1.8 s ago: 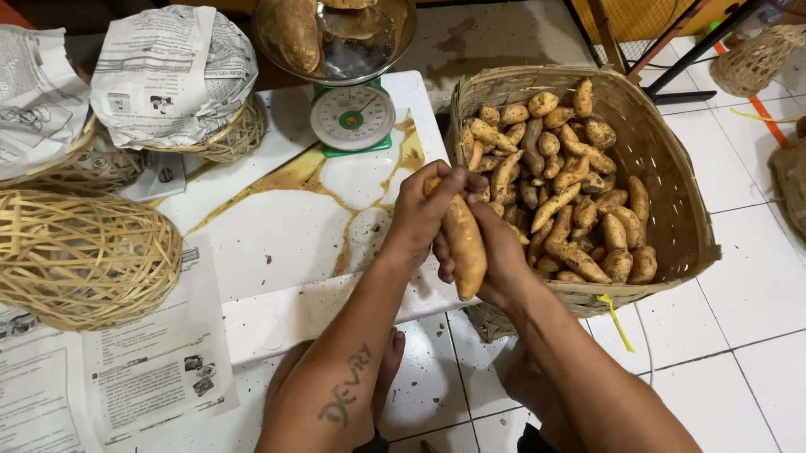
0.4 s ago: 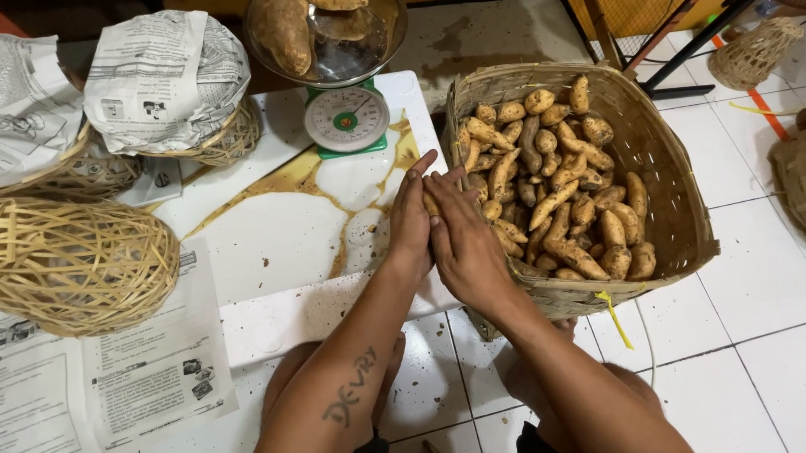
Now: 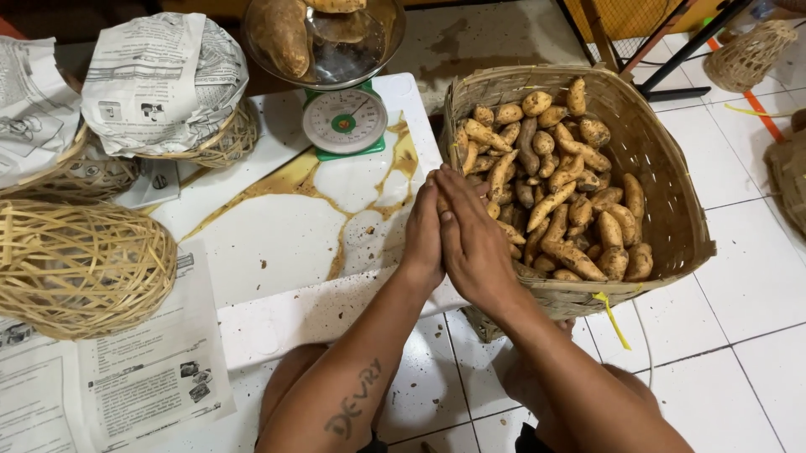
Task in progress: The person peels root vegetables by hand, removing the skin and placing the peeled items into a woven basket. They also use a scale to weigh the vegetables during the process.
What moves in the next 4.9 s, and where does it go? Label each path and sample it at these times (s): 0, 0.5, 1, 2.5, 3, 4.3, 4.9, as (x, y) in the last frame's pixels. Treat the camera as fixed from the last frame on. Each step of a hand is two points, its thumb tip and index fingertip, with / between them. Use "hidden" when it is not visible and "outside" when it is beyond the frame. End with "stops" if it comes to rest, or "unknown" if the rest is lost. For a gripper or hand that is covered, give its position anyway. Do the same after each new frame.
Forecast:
large orange sweet potato: (436, 202) (443, 197) (450, 191) hidden (432, 187) (429, 191) (429, 222)
left hand: (412, 175)/(439, 167) (455, 181)/(460, 193) (441, 177)/(456, 184) (476, 204)/(474, 207) (414, 172)/(435, 175) (433, 173)/(420, 165) (416, 158)/(436, 161)
right hand: (448, 213)/(435, 174) (451, 196)/(443, 157) (455, 197)/(438, 157) (485, 177)/(453, 167) (421, 227)/(420, 180) (439, 236)/(440, 194) (450, 218)/(431, 210)

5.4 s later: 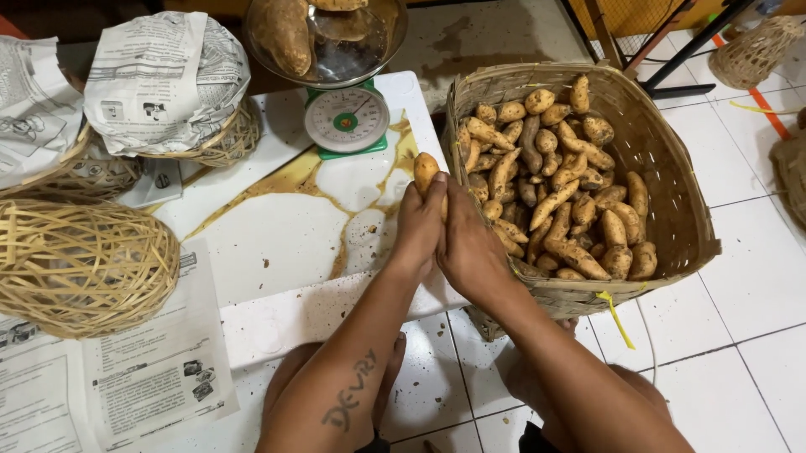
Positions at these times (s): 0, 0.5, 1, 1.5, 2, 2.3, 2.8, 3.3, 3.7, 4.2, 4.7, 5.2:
large orange sweet potato: (431, 186) (442, 210) (454, 169) (430, 187) (464, 159) (438, 135) (358, 29) (350, 77) (359, 88) (359, 85) (162, 48) (162, 48)
left hand: (446, 176)/(443, 187) (431, 148)/(458, 154) (466, 183)/(453, 164) (436, 166)/(421, 160) (478, 200)/(446, 169) (446, 179)/(421, 140) (329, 32)/outside (317, 79)/(313, 56) (325, 84)/(323, 74) (318, 78)/(322, 68) (365, 55)/(367, 18) (393, 163)/(401, 143)
right hand: (431, 216)/(442, 178) (458, 202)/(447, 167) (462, 193)/(464, 146) (446, 225)/(442, 179) (462, 182)/(474, 148) (441, 170)/(449, 119) (396, 60)/outside (359, 74)/(340, 56) (367, 89)/(334, 69) (362, 70)/(338, 55) (406, 51)/(386, 6) (423, 151)/(411, 138)

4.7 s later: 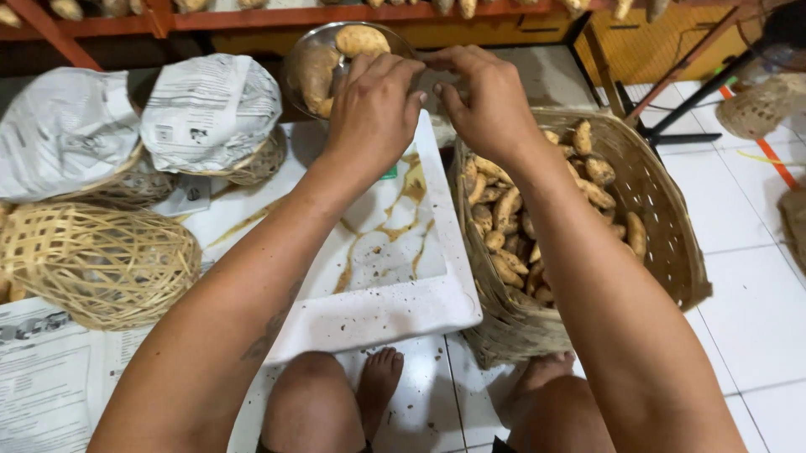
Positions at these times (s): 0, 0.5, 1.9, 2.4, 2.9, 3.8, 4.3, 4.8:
left hand: (414, 95)/(418, 67) (429, 186)/(436, 169) (471, 215)/(466, 215) (488, 227)/(483, 225) (486, 241)/(481, 244) (468, 248)/(462, 249) (472, 243)/(471, 241) (492, 219)/(482, 208)
right hand: (448, 93)/(434, 58) (457, 176)/(446, 164) (486, 235)/(488, 223) (509, 250)/(509, 245) (509, 250)/(514, 247) (494, 238)/(493, 237) (488, 229)/(492, 243) (509, 195)/(502, 212)

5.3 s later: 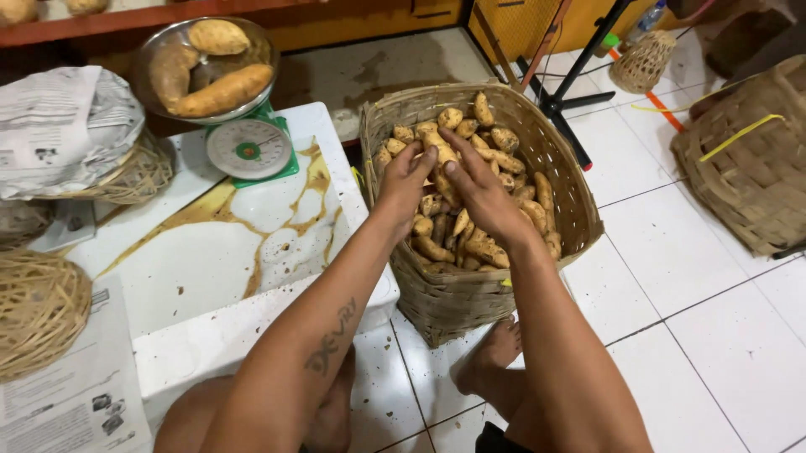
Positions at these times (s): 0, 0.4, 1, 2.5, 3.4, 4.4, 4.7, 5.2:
small pale yellow sweet potato: (442, 156) (431, 185) (423, 229) (415, 135) (421, 116) (425, 126) (426, 131) (428, 134)
left hand: (434, 148)/(425, 143) (428, 188)/(423, 163) (432, 236)/(430, 189) (417, 148)/(390, 118) (414, 128)/(386, 81) (433, 134)/(402, 83) (435, 136)/(409, 84) (436, 137)/(409, 85)
right hand: (448, 162)/(441, 128) (427, 212)/(428, 158) (449, 210)/(436, 194) (434, 118)/(409, 109) (440, 100)/(403, 96) (445, 106)/(413, 108) (445, 110)/(413, 111) (450, 110)/(420, 109)

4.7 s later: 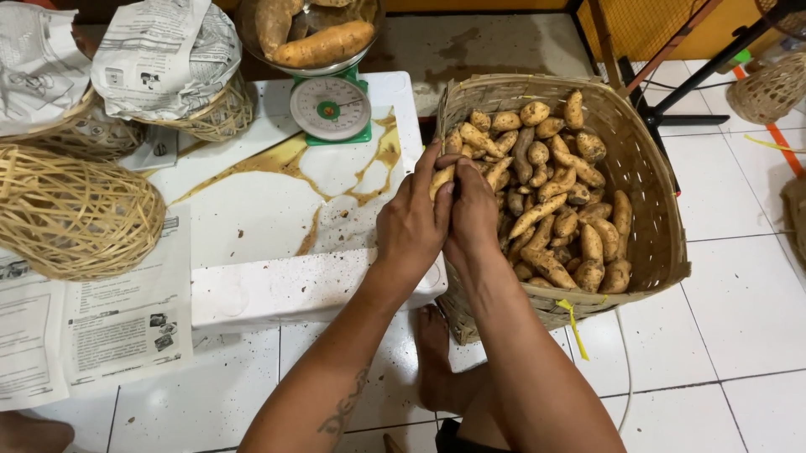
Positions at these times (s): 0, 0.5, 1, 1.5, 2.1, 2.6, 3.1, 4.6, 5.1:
left hand: (447, 185)/(435, 143) (447, 187)/(434, 144) (441, 178)/(418, 133) (437, 178)/(434, 155) (454, 183)/(446, 172) (452, 188)/(448, 184) (453, 183)/(453, 174) (447, 183)/(448, 163) (460, 178)/(454, 159)
right hand: (460, 168)/(435, 163) (462, 169)/(439, 163) (475, 152)/(449, 140) (456, 162)/(432, 139) (467, 167)/(436, 148) (471, 165)/(458, 160) (479, 162)/(465, 151) (458, 161)/(444, 147) (469, 171)/(458, 138)

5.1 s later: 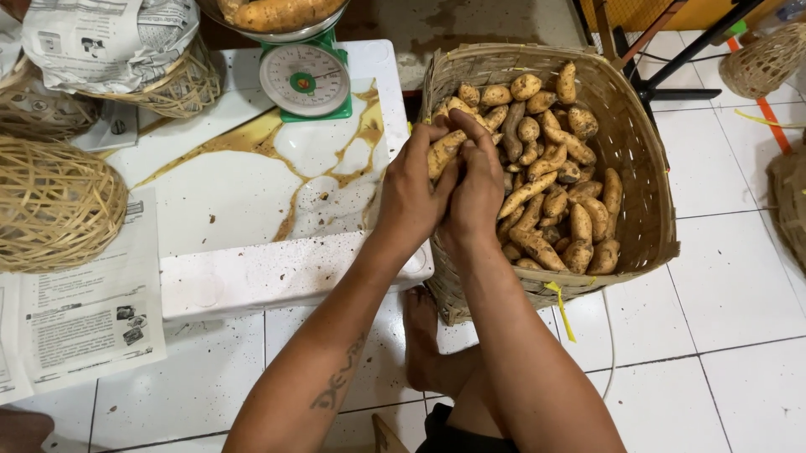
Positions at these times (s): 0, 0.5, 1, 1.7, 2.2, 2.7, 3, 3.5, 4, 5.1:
small pale yellow sweet potato: (443, 151) (451, 145) (456, 160) (445, 149) (436, 147) (433, 143) (434, 147) (434, 163) (429, 161) (426, 178)
left hand: (454, 159)/(448, 138) (463, 154)/(463, 132) (470, 162)/(461, 153) (449, 153)/(451, 137) (442, 153)/(441, 116) (438, 158)/(445, 128) (434, 163)/(446, 138) (428, 177)/(444, 156) (435, 179)/(450, 143) (417, 157)/(421, 146)
right hand: (464, 152)/(452, 114) (473, 145)/(452, 125) (478, 137)/(448, 135) (472, 137)/(457, 117) (460, 142)/(457, 119) (464, 139)/(462, 130) (468, 142)/(463, 138) (468, 161)/(462, 158) (485, 157)/(475, 151) (454, 131)/(436, 115)

